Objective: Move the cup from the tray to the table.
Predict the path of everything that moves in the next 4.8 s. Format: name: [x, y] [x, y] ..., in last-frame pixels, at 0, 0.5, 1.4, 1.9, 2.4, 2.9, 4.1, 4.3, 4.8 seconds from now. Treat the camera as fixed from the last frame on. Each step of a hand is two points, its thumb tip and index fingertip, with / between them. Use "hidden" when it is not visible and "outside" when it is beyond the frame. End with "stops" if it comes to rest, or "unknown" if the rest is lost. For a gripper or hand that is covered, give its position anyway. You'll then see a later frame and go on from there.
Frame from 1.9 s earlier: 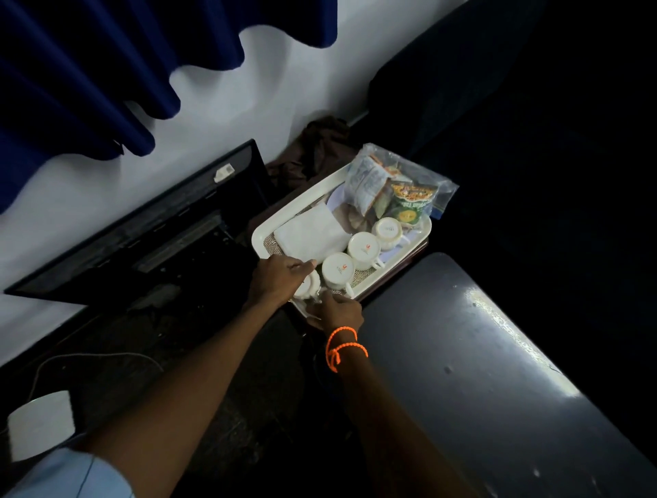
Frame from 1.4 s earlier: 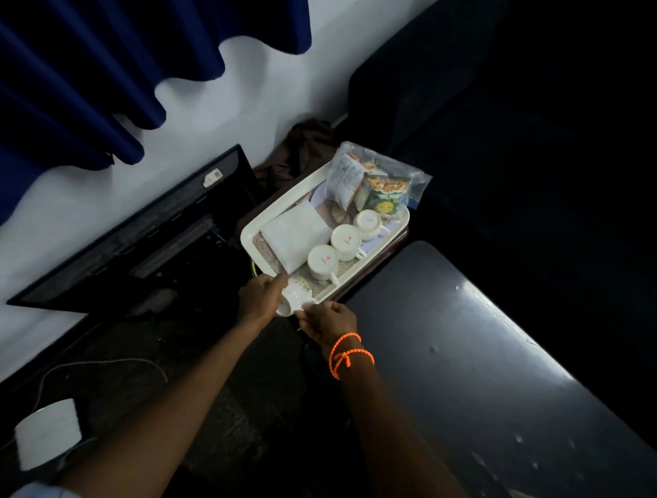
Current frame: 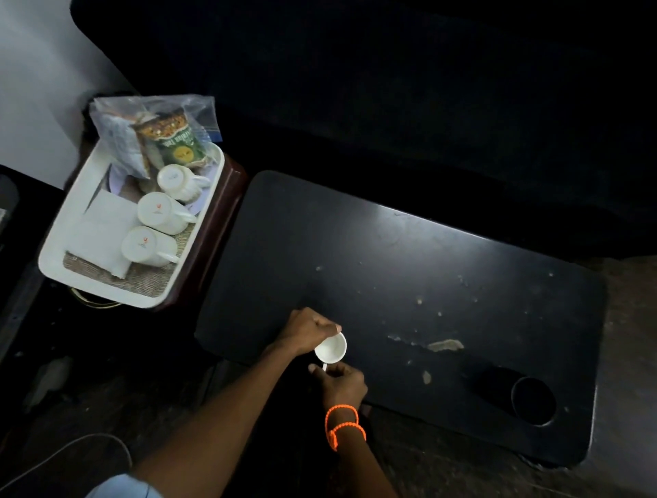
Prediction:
plain white mug: [147, 246] [147, 246] [151, 246] [142, 252] [149, 257] [250, 238] [401, 368] [401, 369] [408, 367]
left hand: [339, 328]/[335, 329] [330, 316]/[328, 316] [116, 234]/[114, 245] [120, 225]/[115, 247] [99, 229]/[129, 250] [230, 213]/[231, 228] [410, 352]/[408, 347] [410, 352]/[410, 348] [398, 318]/[396, 312]
right hand: [309, 367]/[319, 370] [312, 370]/[335, 374] [166, 249]/[169, 259] [140, 263]/[148, 262] [145, 274]/[154, 261] [247, 270]/[255, 267] [386, 390]/[391, 393] [385, 391]/[391, 394] [400, 385]/[420, 387]

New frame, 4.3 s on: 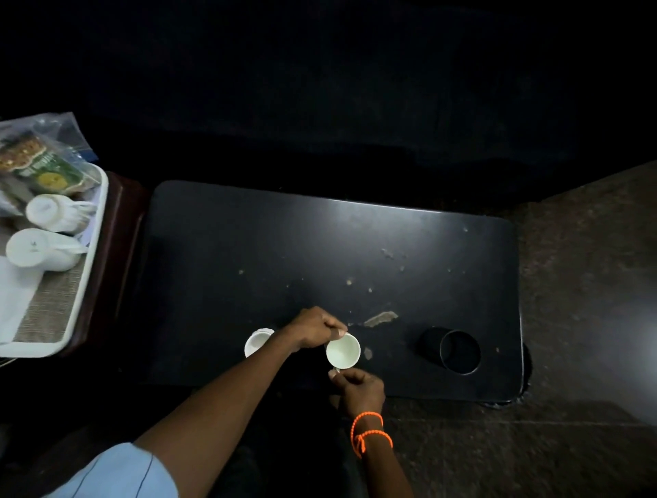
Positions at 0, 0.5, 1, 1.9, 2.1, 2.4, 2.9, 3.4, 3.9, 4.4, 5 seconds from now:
plain white mug: [42, 249] [42, 249] [42, 249] [35, 255] [34, 262] [53, 256] [197, 243] [276, 268] [278, 270] [279, 264] [279, 264]
left hand: [342, 334]/[344, 330] [322, 304]/[322, 299] [192, 261]/[193, 258] [19, 236]/[36, 250] [18, 255]/[29, 256] [47, 265]/[54, 248] [205, 266]/[192, 229] [272, 296]/[274, 258] [275, 296]/[274, 260] [146, 228]/[145, 220] [1, 200]/[36, 215]
right hand: [325, 378]/[331, 379] [333, 370]/[353, 366] [211, 291]/[222, 284] [62, 246]/[62, 248] [58, 250]/[60, 247] [74, 241]/[77, 237] [225, 243]/[219, 238] [293, 272]/[290, 261] [299, 270]/[293, 260] [196, 212]/[193, 202] [50, 200]/[56, 200]

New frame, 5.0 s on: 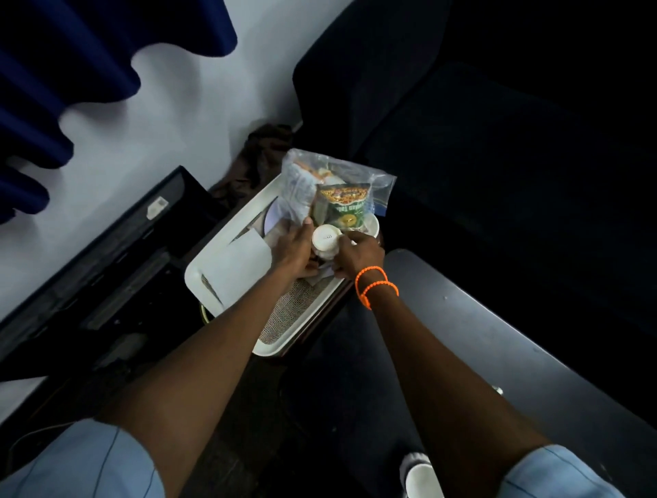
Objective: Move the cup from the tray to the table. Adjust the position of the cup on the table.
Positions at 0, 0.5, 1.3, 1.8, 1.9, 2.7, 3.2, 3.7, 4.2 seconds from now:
white scalloped teacup: [420, 477] [420, 477] [420, 477] [420, 477] [420, 477] [420, 477] [425, 483] outside outside
white scalloped teacup: [326, 241] [334, 260] [535, 376] [585, 488] [579, 489] [570, 486] stops
left hand: [310, 217]/[311, 232] [330, 247]/[323, 249] [544, 416]/[537, 364] outside/[599, 481] outside/[593, 482] outside/[509, 487] outside/[434, 468] outside/[451, 478] outside/[449, 486]
right hand: [342, 236]/[338, 234] [338, 243]/[346, 256] [548, 418]/[547, 377] outside/[599, 489] outside/[592, 487] outside outside outside outside

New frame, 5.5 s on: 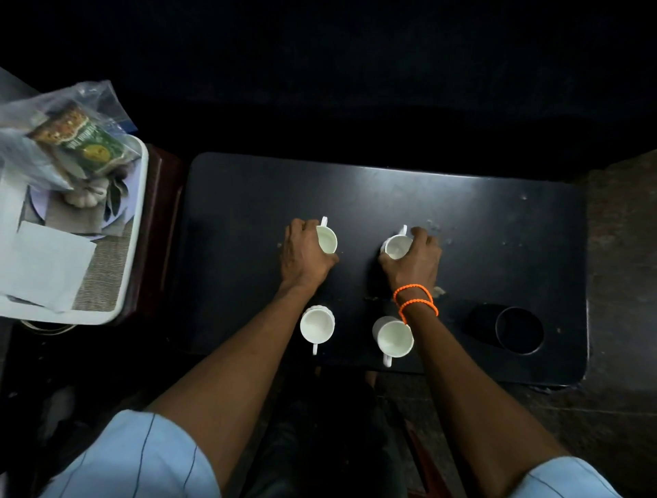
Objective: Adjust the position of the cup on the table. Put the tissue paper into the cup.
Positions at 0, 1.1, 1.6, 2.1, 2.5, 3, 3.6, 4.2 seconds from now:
white scalloped teacup: [397, 247] [397, 261] stops
left hand: [338, 257]/[318, 229] [346, 269]/[319, 232] [351, 283]/[303, 238] [342, 352]/[317, 310] [329, 350]/[316, 312] [340, 324]/[306, 299] [190, 251]/[170, 246] [57, 276]/[38, 267]
right hand: [382, 252]/[409, 234] [383, 268]/[410, 246] [382, 265]/[417, 243] [366, 344]/[403, 325] [374, 343]/[403, 324] [367, 317]/[406, 301] [245, 247]/[264, 218] [83, 249]/[86, 229]

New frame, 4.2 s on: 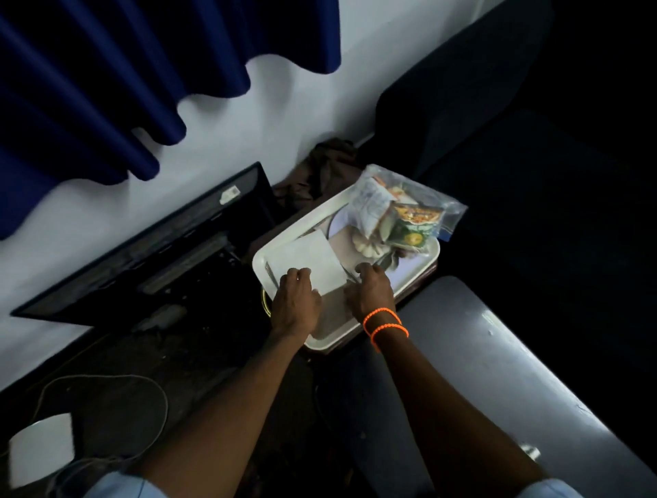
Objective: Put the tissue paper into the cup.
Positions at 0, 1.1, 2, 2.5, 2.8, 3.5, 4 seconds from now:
white tissue paper: [307, 263] [332, 258] [539, 363] outside outside outside outside
left hand: [315, 290]/[308, 271] [301, 238]/[321, 250] [535, 366]/[527, 350] outside outside outside outside
right hand: [349, 289]/[357, 274] [343, 258]/[342, 258] [566, 392]/[584, 389] outside outside outside outside

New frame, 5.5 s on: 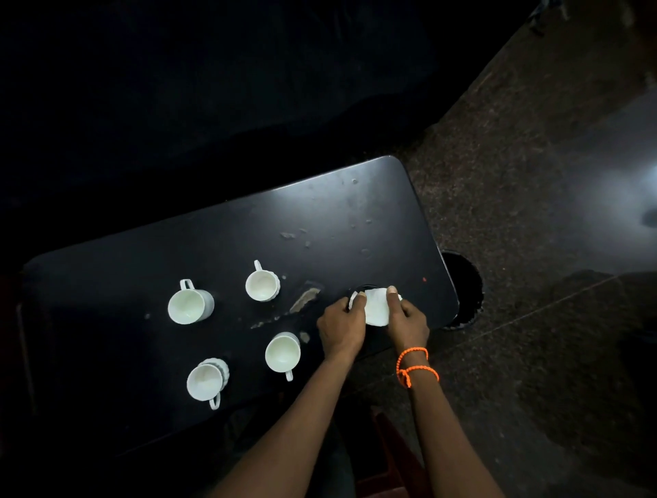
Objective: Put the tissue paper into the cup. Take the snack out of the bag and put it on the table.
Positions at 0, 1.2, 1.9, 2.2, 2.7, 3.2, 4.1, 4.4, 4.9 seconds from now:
white tissue paper: [377, 307] [354, 306] [363, 293] [363, 293] hidden hidden hidden hidden hidden
black tumbler cup: [368, 298] [336, 298] hidden hidden hidden hidden hidden hidden hidden
left hand: [358, 293]/[363, 310] [338, 306]/[335, 313] [236, 265]/[240, 268] [71, 280]/[85, 284] outside outside outside outside outside
right hand: [395, 287]/[385, 314] [363, 279]/[355, 308] [243, 241]/[273, 225] [99, 269]/[128, 238] outside outside outside outside outside

